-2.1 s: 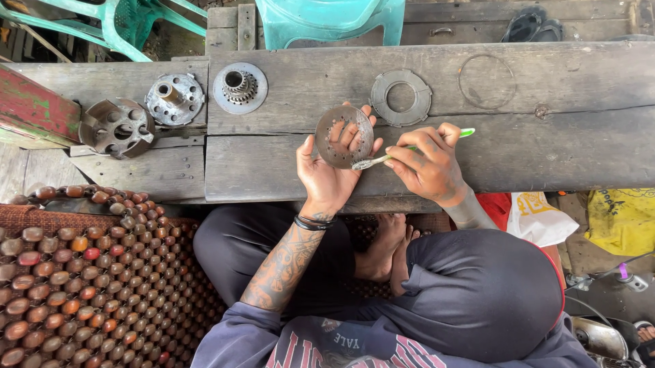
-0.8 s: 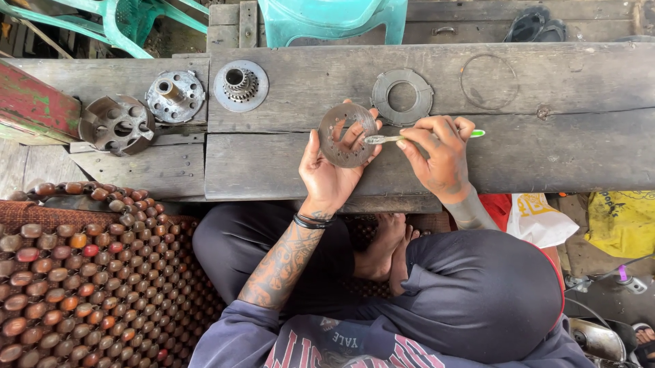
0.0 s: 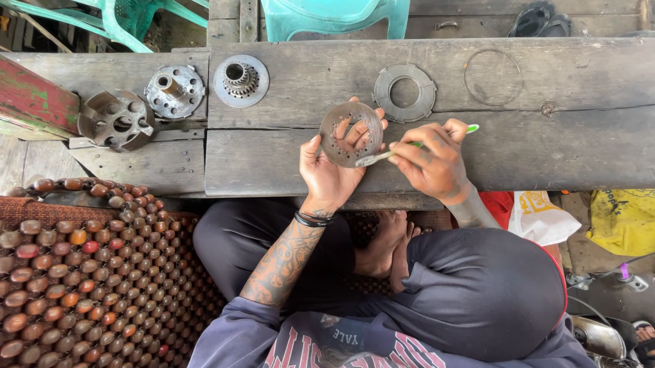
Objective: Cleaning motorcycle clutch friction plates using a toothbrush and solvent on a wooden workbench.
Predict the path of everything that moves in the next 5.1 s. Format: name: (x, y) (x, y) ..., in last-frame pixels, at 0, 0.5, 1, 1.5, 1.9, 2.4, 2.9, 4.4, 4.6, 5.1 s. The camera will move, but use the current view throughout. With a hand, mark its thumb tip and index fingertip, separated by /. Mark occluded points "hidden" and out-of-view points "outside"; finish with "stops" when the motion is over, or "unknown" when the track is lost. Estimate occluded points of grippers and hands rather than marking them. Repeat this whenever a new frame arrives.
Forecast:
green and white toothbrush: (417, 145) (428, 134) (428, 134) (423, 138) (433, 132) (428, 139) (425, 141) (433, 134) (425, 140) (422, 140)
left hand: (313, 137)/(349, 112) (312, 139)/(351, 110) (315, 134)/(352, 111) (313, 127)/(349, 114) (310, 125)/(347, 115) (307, 124)/(347, 114) (307, 130)/(347, 115) (308, 130)/(349, 108) (310, 133)/(349, 110) (307, 128)/(356, 106)
right hand: (391, 149)/(391, 145) (397, 139)/(399, 133) (399, 136)/(401, 131) (397, 140)/(398, 135) (403, 134)/(405, 129) (399, 140)/(401, 136) (396, 142)/(397, 136) (403, 137)/(405, 131) (397, 141)/(399, 136) (395, 145)/(397, 138)

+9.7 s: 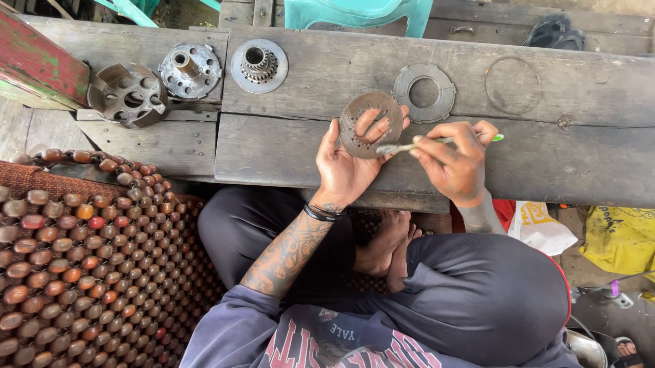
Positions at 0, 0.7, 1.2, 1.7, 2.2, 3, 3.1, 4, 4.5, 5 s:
green and white toothbrush: (440, 144) (448, 139) (442, 142) (457, 134) (447, 140) (449, 142) (450, 141) (449, 140) (447, 140) (456, 134)
right hand: (413, 144)/(414, 138) (421, 138)/(422, 131) (414, 142)/(417, 134) (426, 136)/(429, 127) (421, 140)/(422, 133) (421, 141)/(423, 134) (424, 138)/(426, 131) (423, 138)/(424, 130) (420, 140)/(421, 132) (427, 134)/(429, 126)

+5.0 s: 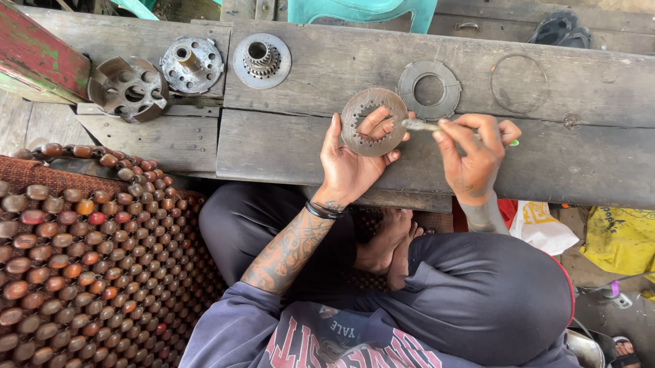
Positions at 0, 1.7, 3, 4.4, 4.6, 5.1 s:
toothed steel clutch plate: (374, 122) (432, 118) (419, 148) (388, 147) (391, 150) (388, 143)
green and white toothbrush: (461, 132) (476, 151) (476, 153) (453, 104) (449, 107) (432, 128)
left hand: (331, 114)/(389, 104) (382, 335)/(396, 327) (384, 110)/(432, 130) (346, 135)/(400, 117) (350, 149)/(397, 117) (342, 156)/(393, 105)
right hand: (430, 132)/(432, 123) (461, 133)/(467, 132) (451, 132)/(452, 137) (418, 112)/(416, 102) (421, 115)/(414, 106) (407, 130)/(398, 122)

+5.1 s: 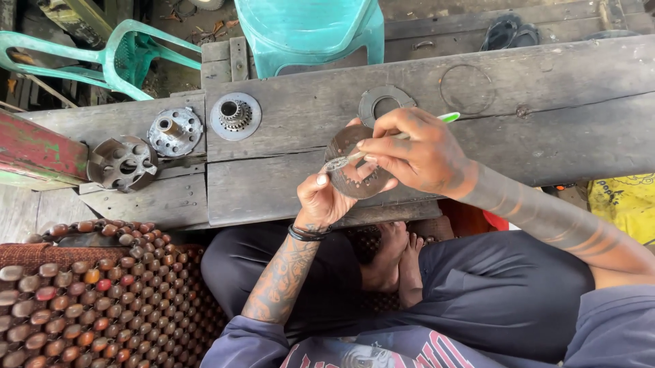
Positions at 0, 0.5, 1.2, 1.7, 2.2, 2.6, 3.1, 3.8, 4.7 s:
toothed steel clutch plate: (359, 162) (360, 160) (359, 150) (358, 151) (361, 150) (363, 150) (354, 140) (364, 146) (356, 146)
green and white toothbrush: (393, 141) (407, 120) (398, 127) (409, 117) (411, 121) (409, 121) (376, 127) (392, 121) (403, 126)
left hand: (321, 180)/(356, 127) (326, 181)/(355, 122) (332, 170)/(352, 113) (332, 168)/(349, 115) (335, 169)/(350, 113) (339, 169)/(353, 117) (329, 159)/(352, 118) (335, 172)/(364, 114) (335, 168)/(342, 110)
right hand: (372, 147)/(362, 142) (382, 135)/(376, 129) (378, 136)/(371, 127) (385, 128)/(378, 120) (388, 127)/(383, 120) (388, 132)/(380, 122) (367, 130)/(369, 123) (387, 129)/(383, 118) (382, 133)/(376, 126)

